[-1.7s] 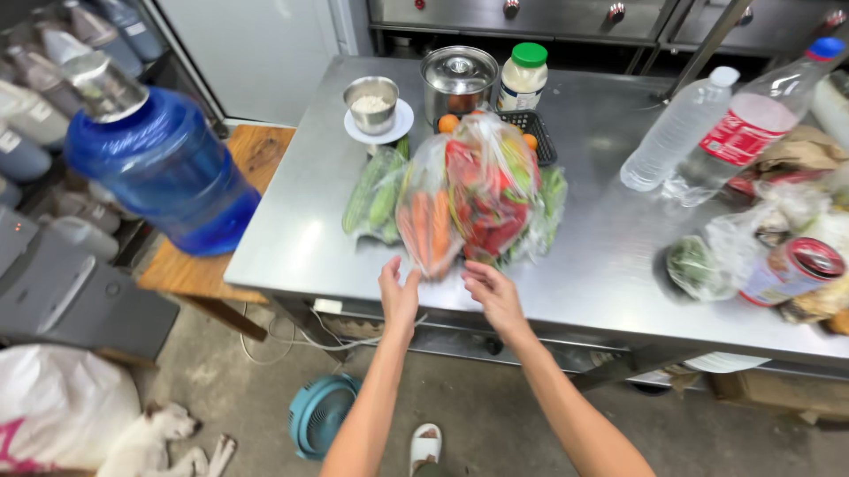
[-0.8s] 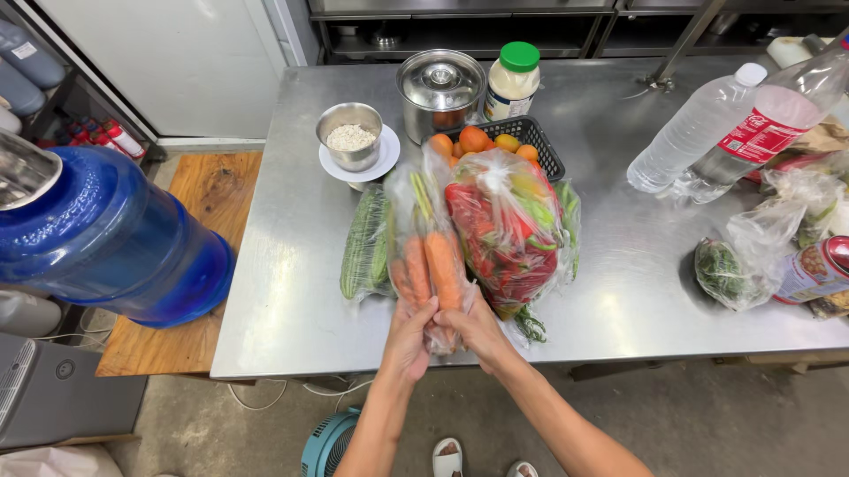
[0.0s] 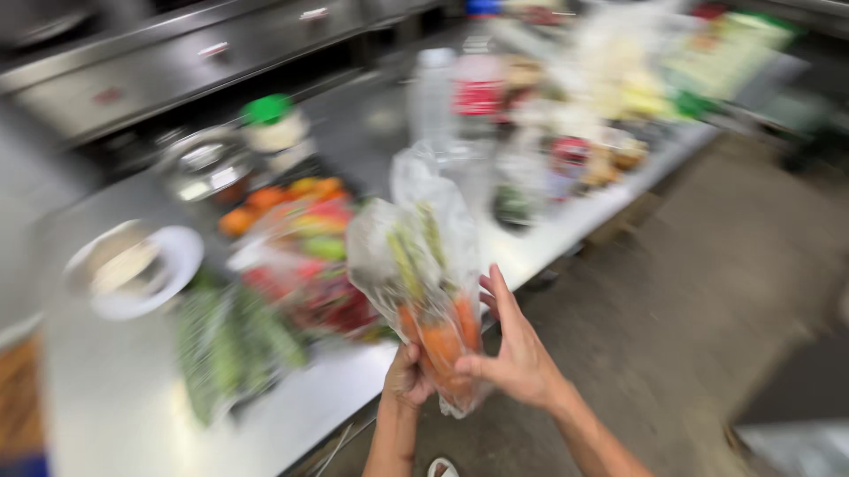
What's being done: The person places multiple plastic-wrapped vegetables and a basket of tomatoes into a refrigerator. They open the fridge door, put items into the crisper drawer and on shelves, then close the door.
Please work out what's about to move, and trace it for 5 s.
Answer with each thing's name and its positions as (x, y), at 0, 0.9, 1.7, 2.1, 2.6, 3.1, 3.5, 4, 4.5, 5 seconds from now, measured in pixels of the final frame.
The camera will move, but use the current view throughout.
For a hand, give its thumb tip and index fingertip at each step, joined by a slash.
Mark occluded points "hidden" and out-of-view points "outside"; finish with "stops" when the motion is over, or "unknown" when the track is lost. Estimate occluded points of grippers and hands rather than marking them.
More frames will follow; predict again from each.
bag of carrots: (427, 298) outside outside outside outside outside outside outside outside outside
left hand: (420, 350)/(436, 311) outside outside outside outside outside outside outside outside outside
right hand: (457, 370)/(492, 270) outside outside outside outside outside outside outside outside outside

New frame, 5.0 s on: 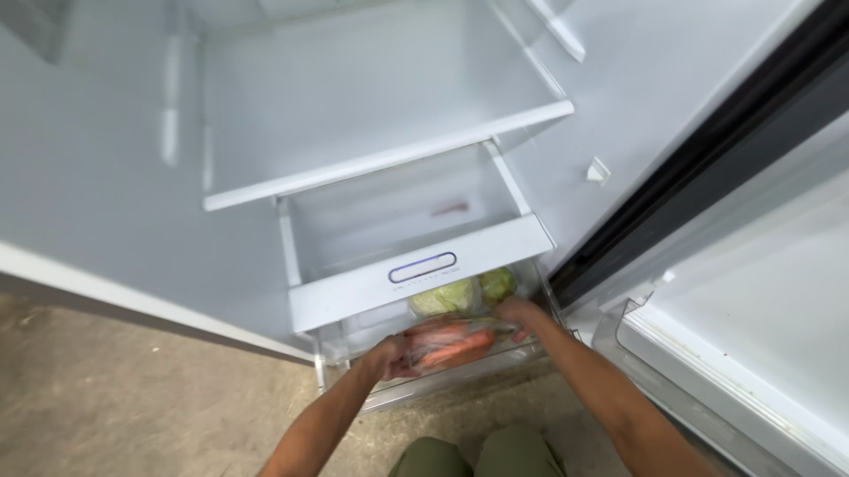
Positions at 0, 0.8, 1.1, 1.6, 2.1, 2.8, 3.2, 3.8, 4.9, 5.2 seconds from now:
bag of carrots: (448, 344) (449, 333) (454, 361) stops
left hand: (417, 335)/(432, 339) (423, 330)/(409, 334) (425, 349)/(415, 339) outside unknown
right hand: (489, 313)/(496, 309) (490, 321)/(497, 302) (451, 338)/(456, 326) outside unknown

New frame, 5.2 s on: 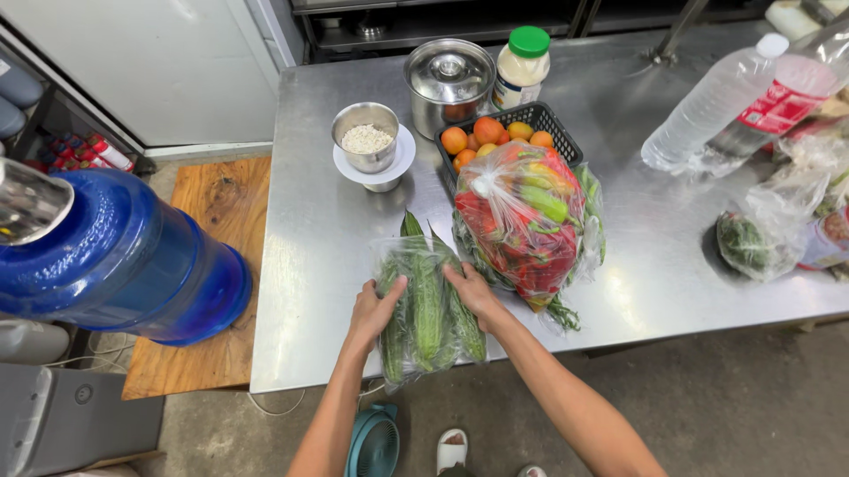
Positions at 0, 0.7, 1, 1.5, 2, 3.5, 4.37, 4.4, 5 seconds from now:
bag of bitter gourds: (424, 302) (444, 313) (573, 379) outside outside outside outside outside outside
left hand: (399, 284)/(370, 285) (423, 293)/(435, 288) (564, 370)/(556, 327) outside outside outside outside outside outside
right hand: (444, 275)/(460, 266) (450, 299)/(454, 265) (579, 374)/(588, 303) outside outside outside outside outside outside

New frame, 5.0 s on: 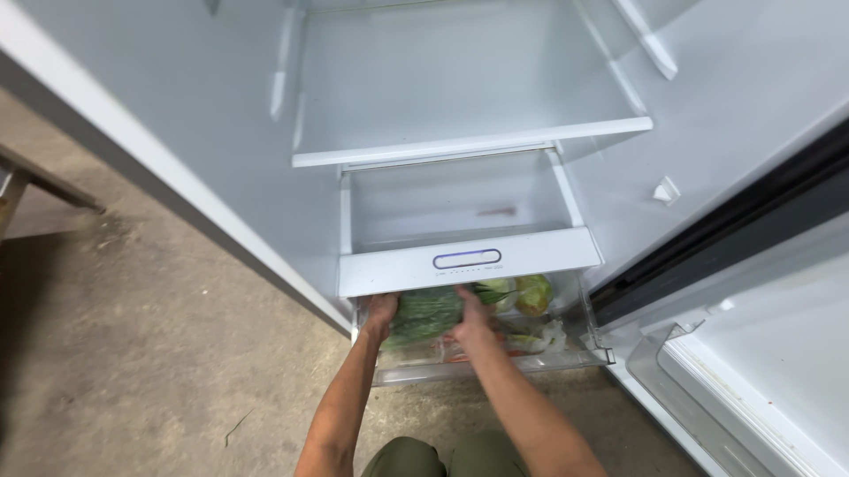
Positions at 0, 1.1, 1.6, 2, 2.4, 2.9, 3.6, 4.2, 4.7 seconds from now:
bag of bitter gourds: (427, 315) (418, 309) (399, 315) (423, 375) stops
left hand: (402, 284)/(391, 278) (459, 340)/(469, 294) (449, 327)/(443, 285) (473, 424)/(461, 410) outside unknown
right hand: (455, 289)/(472, 301) (486, 279)/(492, 263) (478, 284)/(497, 255) (437, 459)/(443, 420) outside unknown

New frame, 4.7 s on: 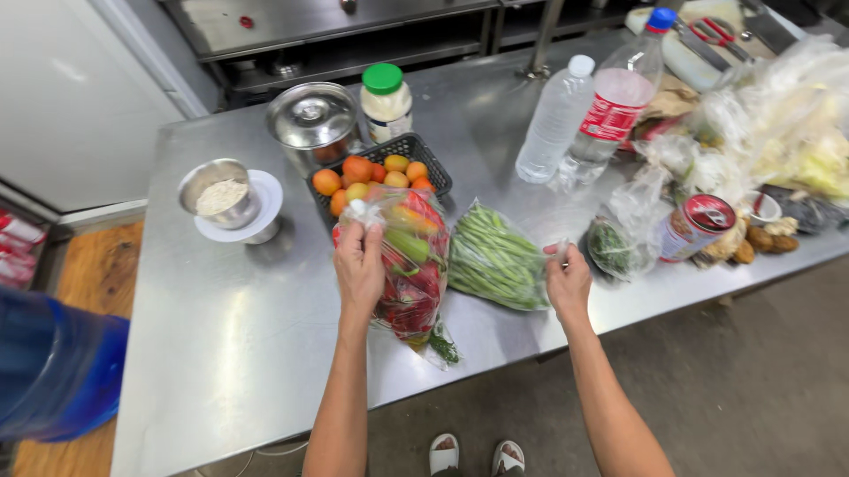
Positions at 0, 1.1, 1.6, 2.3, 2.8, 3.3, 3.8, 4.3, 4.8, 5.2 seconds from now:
bag of green beans: (497, 258) (617, 316) (524, 263) (709, 399) outside outside outside outside outside outside
bag of red and green peppers: (405, 265) (507, 272) (478, 252) stops
left hand: (375, 231)/(373, 238) (462, 231)/(462, 233) (513, 295)/(505, 262) (680, 406)/(685, 374) outside outside outside outside outside outside
right hand: (544, 258)/(546, 256) (616, 353)/(656, 323) (541, 315)/(576, 279) (748, 462)/(750, 404) outside outside outside outside outside outside

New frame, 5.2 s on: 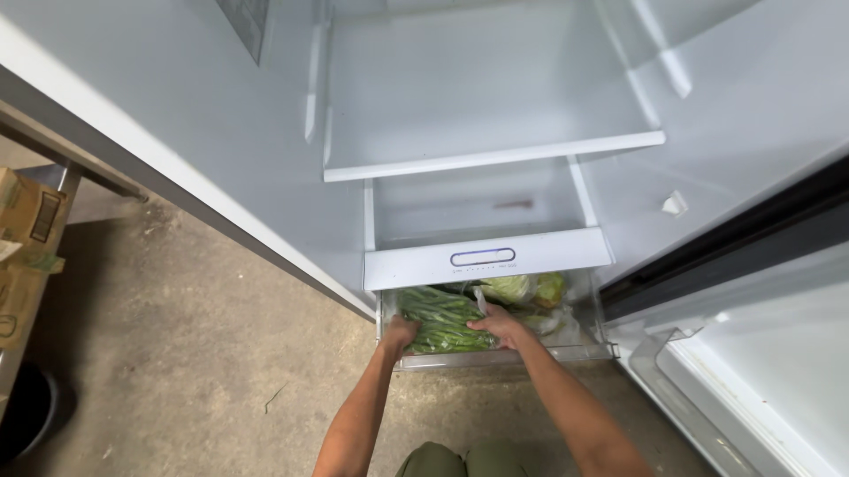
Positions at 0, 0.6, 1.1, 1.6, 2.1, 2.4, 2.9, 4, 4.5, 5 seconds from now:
left hand: (420, 319)/(410, 318) (420, 329)/(415, 316) (437, 334)/(428, 317) outside outside unknown
right hand: (466, 324)/(480, 304) (467, 338)/(476, 310) (470, 328)/(475, 311) (421, 442)/(410, 426) outside unknown

